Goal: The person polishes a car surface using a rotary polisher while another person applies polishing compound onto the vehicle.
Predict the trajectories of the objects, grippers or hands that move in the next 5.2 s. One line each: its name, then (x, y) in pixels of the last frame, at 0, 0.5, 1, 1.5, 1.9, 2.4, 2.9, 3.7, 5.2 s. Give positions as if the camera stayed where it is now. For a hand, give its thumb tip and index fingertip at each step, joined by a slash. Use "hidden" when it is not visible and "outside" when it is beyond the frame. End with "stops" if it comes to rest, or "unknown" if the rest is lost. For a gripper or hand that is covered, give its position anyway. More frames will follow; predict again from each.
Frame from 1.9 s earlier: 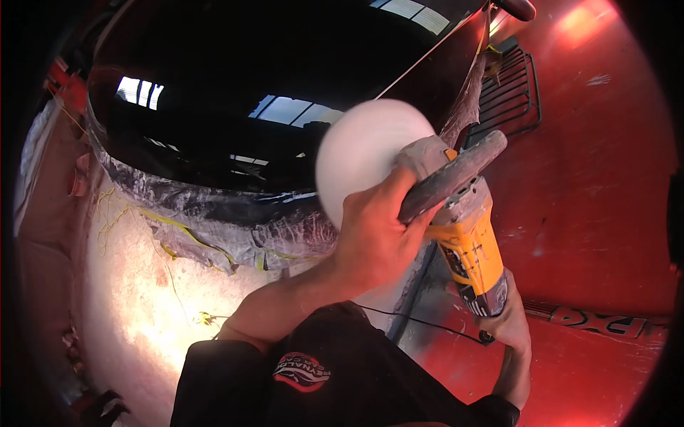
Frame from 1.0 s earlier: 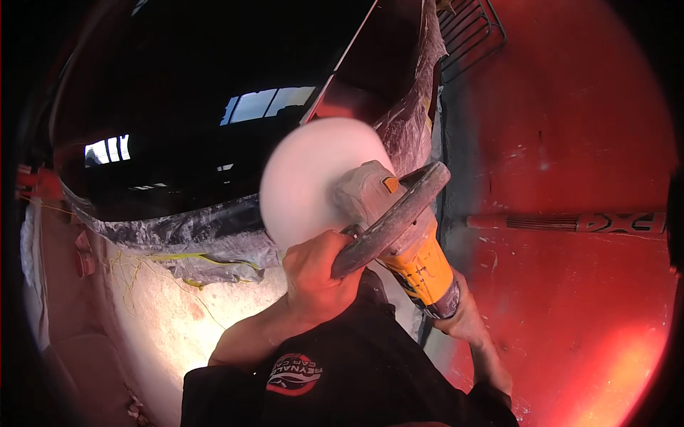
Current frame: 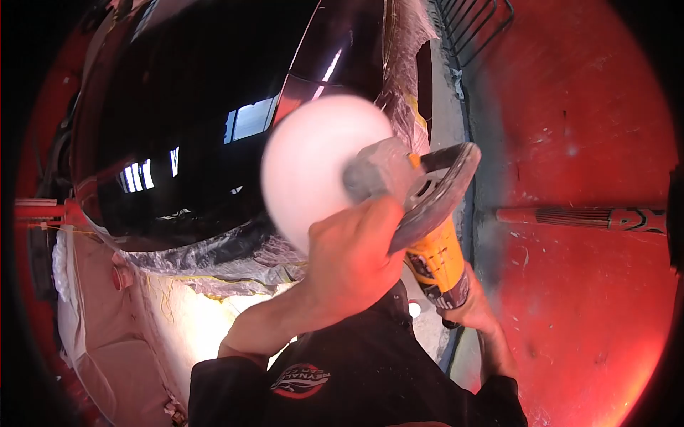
yellow rotary polisher with white pad: (406, 197) (408, 181) (393, 154) (430, 7) (410, 81) (363, 210) (449, 52) (441, 65) (369, 202)
left hand: (397, 231)/(393, 219) (392, 216)/(371, 212) (349, 188)/(318, 196) outside (368, 81)/(337, 79) (319, 272)/(294, 276) (418, 28)/(396, 21) (415, 58)/(393, 50) (321, 264)/(299, 268)
right hand: (437, 311)/(447, 259) (462, 298)/(472, 246) (492, 290)/(500, 212) (536, 157)/(525, 108) (517, 231)/(513, 164) (465, 317)/(481, 241) (524, 213)/(520, 162) (520, 222)/(515, 158) (450, 310)/(468, 238)

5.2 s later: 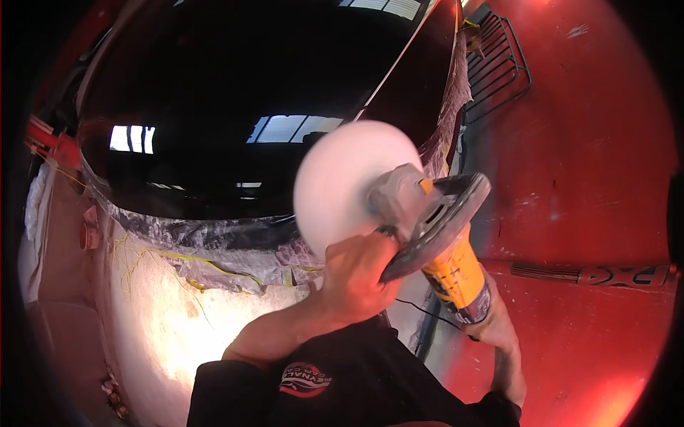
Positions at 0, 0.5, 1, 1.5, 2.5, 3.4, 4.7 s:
yellow rotary polisher with white pad: (425, 219) (337, 302) (353, 307) (364, 293) (361, 258) (471, 167) (497, 136)
left hand: (402, 255)/(393, 253) (283, 342)/(253, 350) (331, 383)/(279, 388) (346, 374)/(296, 364) (342, 311)/(308, 308) (468, 153)/(451, 154) (492, 112)/(478, 107)
right hand: (458, 321)/(479, 264) (438, 244)/(463, 198) (439, 120)/(428, 92) (444, 103)/(430, 79) (402, 354)/(414, 287) (489, 299)/(507, 240) (507, 266)/(519, 219)

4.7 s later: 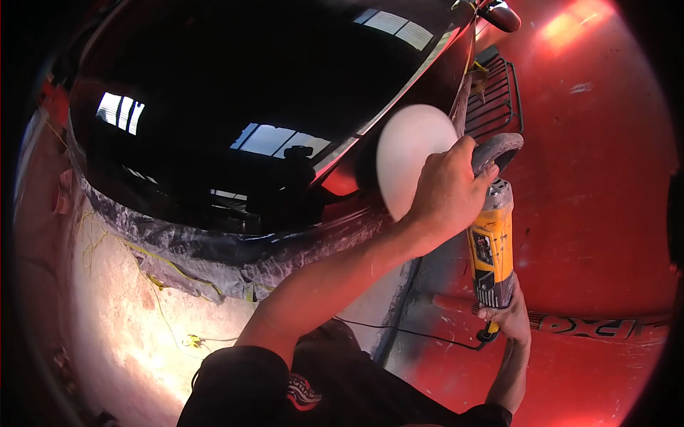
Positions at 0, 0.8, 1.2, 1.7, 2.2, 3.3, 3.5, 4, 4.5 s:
yellow rotary polisher with white pad: (486, 194) (501, 150) (460, 221) (396, 277) (398, 274) (391, 226) (314, 249) (282, 279) (427, 247)
left hand: (489, 173)/(475, 165) (507, 111)/(490, 103) (462, 207)/(442, 200) (386, 303)/(366, 295) (386, 291)/(373, 277) (365, 182)/(348, 174) (247, 241)/(236, 219) (211, 300)/(198, 291) (436, 259)/(418, 260)
right hand: (473, 319)/(491, 273) (496, 269)/(511, 233) (449, 340)/(475, 290) (398, 379)/(428, 330) (394, 376)/(426, 334) (368, 361)/(409, 303) (341, 379)/(380, 316) (330, 391)/(362, 329) (424, 351)/(446, 301)

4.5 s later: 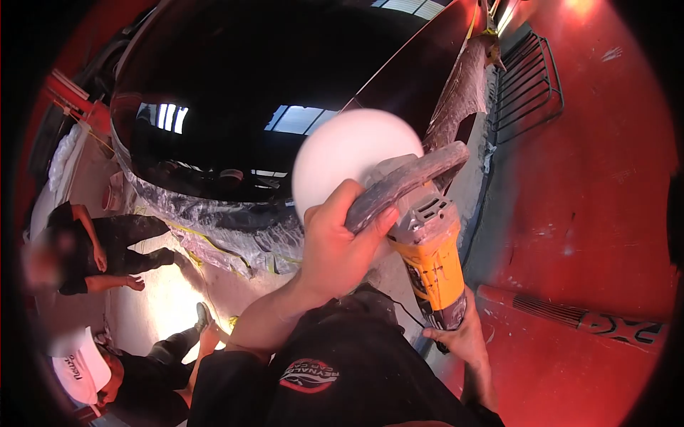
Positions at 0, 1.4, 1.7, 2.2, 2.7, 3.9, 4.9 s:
yellow rotary polisher with white pad: (411, 208) (433, 252) (417, 281) (402, 282) (386, 285) (384, 248) (412, 206)
left hand: (391, 210)/(373, 212) (427, 314)/(416, 288) (419, 346)/(397, 333) (405, 347)/(376, 340) (394, 352)/(365, 345) (337, 287)/(327, 282) (380, 229)/(362, 227)
right hand: (421, 332)/(454, 278) (482, 250)/(482, 224) (446, 136)/(436, 106) (433, 123)/(410, 95) (402, 137)/(372, 116) (443, 351)/(470, 278) (469, 322)/(491, 251)

